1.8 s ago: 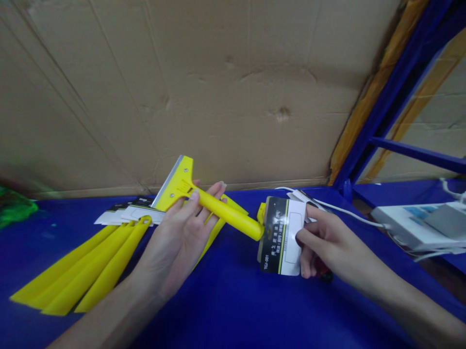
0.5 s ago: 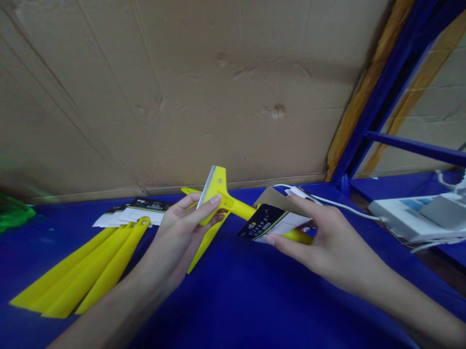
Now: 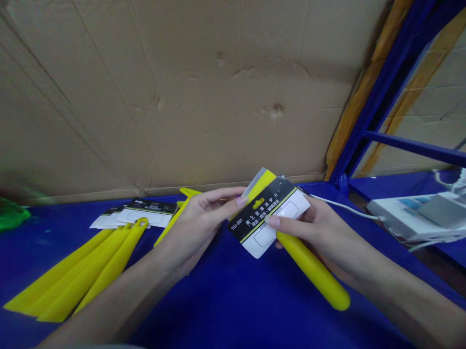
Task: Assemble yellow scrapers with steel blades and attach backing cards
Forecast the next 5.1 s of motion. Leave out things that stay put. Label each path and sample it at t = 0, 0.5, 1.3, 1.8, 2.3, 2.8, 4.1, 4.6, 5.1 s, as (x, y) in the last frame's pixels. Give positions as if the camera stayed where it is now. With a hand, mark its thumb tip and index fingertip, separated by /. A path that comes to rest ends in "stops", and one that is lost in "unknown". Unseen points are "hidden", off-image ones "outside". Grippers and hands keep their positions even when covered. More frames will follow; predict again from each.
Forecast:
yellow scraper with steel blade: (295, 247) (282, 227) (246, 229) (142, 236) (74, 277) (91, 287) (125, 268) stops
black and white backing card: (269, 215) (289, 180) (279, 193) (193, 193) (134, 203) (137, 217) (156, 216) stops
yellow scraper handle: (173, 221) (173, 221) (173, 221) (173, 221) (173, 221) (174, 227) (263, 230) (247, 249) (219, 262)
left hand: (253, 195)/(254, 192) (276, 246)/(248, 223) (256, 246)/(248, 218) (190, 232)/(196, 206) (124, 242)/(143, 219) (135, 247)/(141, 233) (197, 215)/(194, 223) (238, 216)/(235, 235) (228, 219)/(227, 214)
right hand: (262, 224)/(266, 207) (288, 183)/(279, 179) (277, 198)/(275, 181) (210, 196)/(214, 197) (157, 198)/(160, 199) (173, 209)/(169, 206) (251, 218)/(265, 208) (241, 258)/(249, 245) (288, 215)/(281, 217)

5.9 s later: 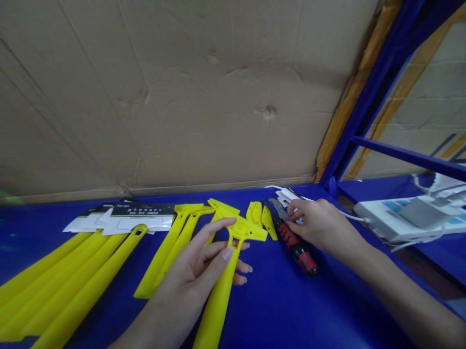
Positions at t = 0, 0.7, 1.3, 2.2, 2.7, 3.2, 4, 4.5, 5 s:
yellow scraper handle: (222, 283) (224, 283) (224, 286) (225, 291) (220, 294) (218, 296) (217, 297) (211, 290) (221, 242)
steel blade: hidden hidden hidden (285, 196) (266, 230) (273, 231) (272, 227) (262, 233) (271, 228)
left hand: (238, 241)/(230, 221) (242, 243)/(241, 235) (244, 242)/(241, 235) (243, 246)/(242, 236) (247, 251)/(236, 220) (246, 259)/(235, 218) (245, 260)/(235, 219) (250, 255)/(237, 206) (244, 242)/(258, 212)
right hand: (294, 220)/(290, 219) (291, 218)/(286, 216) (290, 217)/(285, 212) (287, 204)/(285, 195) (254, 239)/(267, 234) (260, 232)/(274, 232) (258, 228)/(278, 227) (254, 240)/(265, 231) (260, 235)/(268, 221)

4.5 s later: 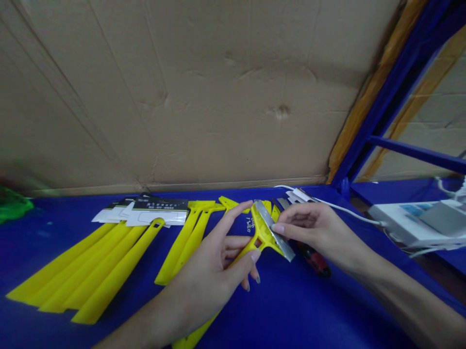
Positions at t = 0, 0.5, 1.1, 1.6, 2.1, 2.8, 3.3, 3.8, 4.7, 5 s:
yellow scraper handle: (226, 281) (234, 237) (226, 245) (224, 242) (203, 229) (201, 230) (206, 233) stops
steel blade: (275, 231) (283, 227) (273, 231) (270, 229) (245, 220) (242, 223) (248, 224) (251, 227) stops
yellow plastic clamp plate: hidden hidden hidden hidden hidden hidden hidden hidden (282, 225) (280, 205)
left hand: (263, 251)/(249, 204) (256, 238)/(270, 210) (250, 243)/(257, 225) (244, 242)/(253, 224) (224, 230)/(234, 215) (222, 231)/(230, 219) (225, 234)/(233, 222) (228, 237)/(236, 224) stops
right hand: (267, 237)/(277, 229) (273, 232)/(280, 219) (262, 233)/(265, 211) (261, 214)/(263, 203) (269, 220)/(263, 219) (275, 210)/(272, 212) (280, 222)/(278, 218) (276, 217)/(275, 212) (283, 212)/(277, 207) (284, 206)/(276, 198)

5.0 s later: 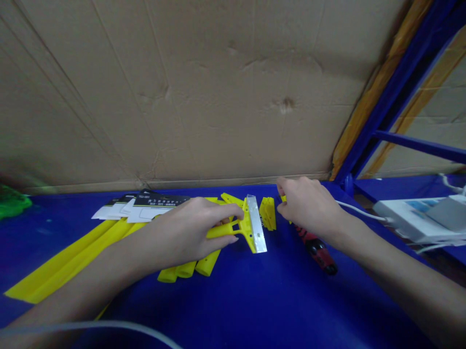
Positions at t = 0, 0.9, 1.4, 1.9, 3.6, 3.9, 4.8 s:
yellow scraper handle: (211, 232) (211, 232) (211, 233) hidden (215, 223) (197, 217) (201, 228)
steel blade: (256, 224) (256, 224) (255, 226) hidden (264, 219) (247, 209) (246, 223)
yellow plastic clamp plate: (284, 201) (279, 191) (272, 196) (259, 217) (255, 219) (239, 209) (238, 223)
right hand: (288, 202)/(280, 194) (270, 190)/(281, 189) (266, 191)/(269, 187) (253, 221)/(260, 207) (243, 217)/(254, 218) (252, 191)/(258, 203) (268, 223)/(264, 228)

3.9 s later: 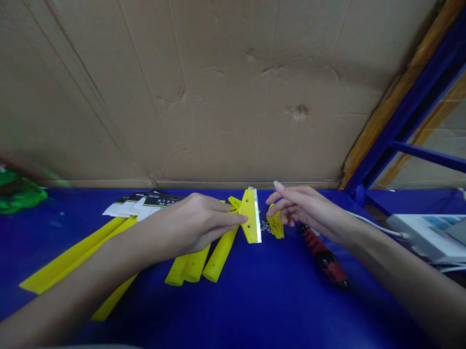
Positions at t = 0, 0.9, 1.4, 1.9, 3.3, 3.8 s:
yellow scraper handle: (208, 221) (210, 232) (213, 238) (215, 238) (211, 232) (210, 231)
steel blade: (257, 215) (255, 229) (259, 238) (262, 237) (255, 229) (253, 221)
yellow plastic clamp plate: (249, 215) (247, 229) (251, 237) (254, 235) (246, 228) (246, 226)
small metal screw: hidden hidden (263, 216) (252, 217) (246, 213) (244, 208)
small metal screw: hidden hidden hidden hidden (258, 230) (246, 236)
left hand: (237, 226)/(248, 226) (233, 236)/(245, 238) (235, 241)/(248, 247) (240, 242)/(253, 246) (233, 237)/(246, 238) (233, 235)/(249, 237)
right hand: (264, 197)/(268, 210) (276, 230)/(271, 235) (269, 217)/(278, 220) (263, 228)/(266, 241) (265, 230)/(282, 234) (262, 247)/(268, 264)

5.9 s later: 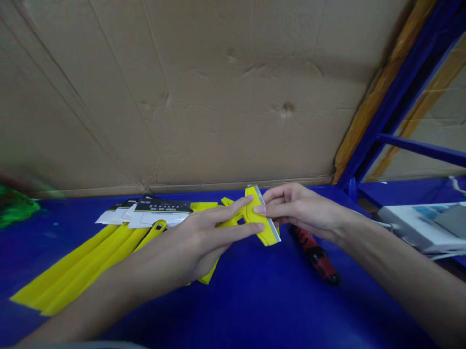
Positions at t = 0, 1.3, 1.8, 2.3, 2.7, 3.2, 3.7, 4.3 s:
yellow scraper handle: (218, 233) (197, 282) (190, 284) (196, 283) stops
steel blade: (268, 213) (236, 206) (230, 200) (234, 201) (232, 200) (231, 202) (240, 205) (243, 207)
left hand: (230, 235)/(264, 231) (226, 228)/(223, 216) (220, 229)/(217, 212) (224, 233)/(221, 217) (219, 232)/(217, 215) (222, 230)/(218, 214) (221, 232)/(222, 219) (225, 236)/(226, 224)
right hand: (249, 219)/(259, 214) (250, 222)/(264, 214) (242, 230)/(267, 214) (248, 226)/(260, 217) (253, 219)/(252, 229) (252, 223)/(251, 230) (250, 234)/(249, 204) (249, 237)/(253, 220)

